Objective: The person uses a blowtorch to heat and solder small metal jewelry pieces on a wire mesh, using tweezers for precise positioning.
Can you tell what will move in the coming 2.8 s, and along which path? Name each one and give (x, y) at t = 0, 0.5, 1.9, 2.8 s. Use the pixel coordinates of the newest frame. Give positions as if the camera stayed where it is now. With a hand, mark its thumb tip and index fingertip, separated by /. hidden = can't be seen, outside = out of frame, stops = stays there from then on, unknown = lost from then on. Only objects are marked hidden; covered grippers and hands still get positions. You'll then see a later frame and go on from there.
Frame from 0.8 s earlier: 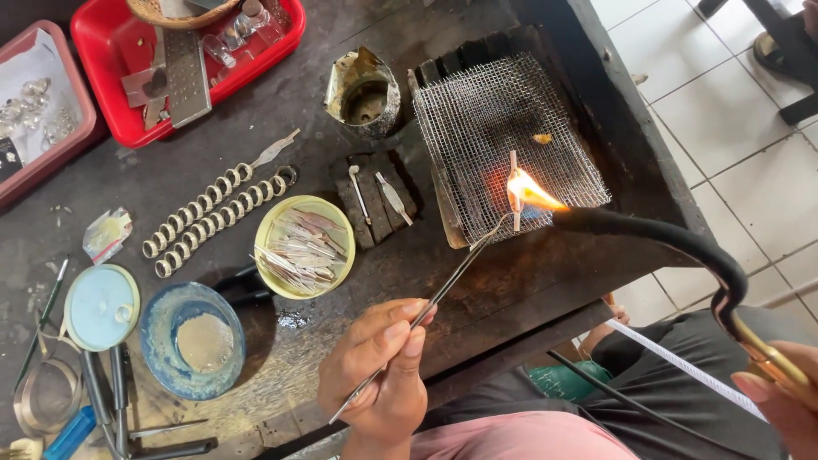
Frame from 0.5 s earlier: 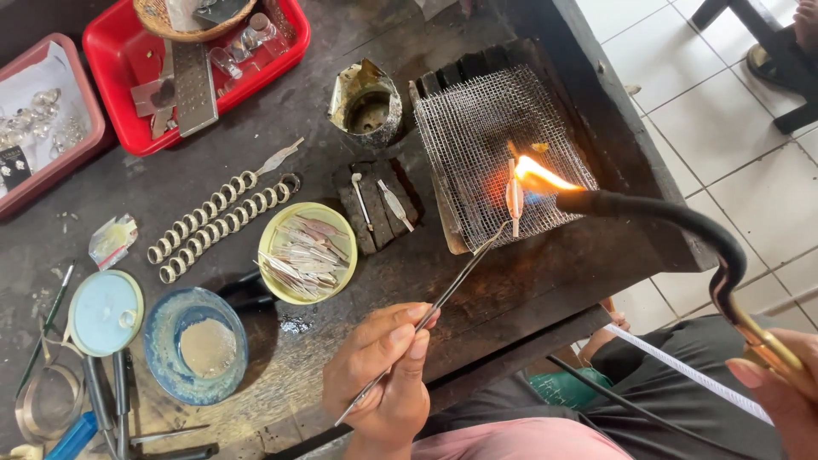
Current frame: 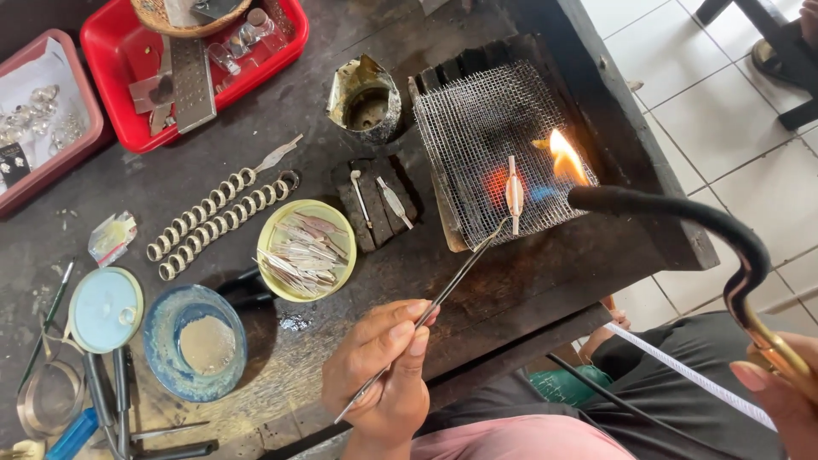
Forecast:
blowtorch with curved black neck and brass handle: (749, 248) (732, 268) hidden (760, 286)
right hand: (741, 369)/(754, 350) (729, 386)/(739, 358) unknown

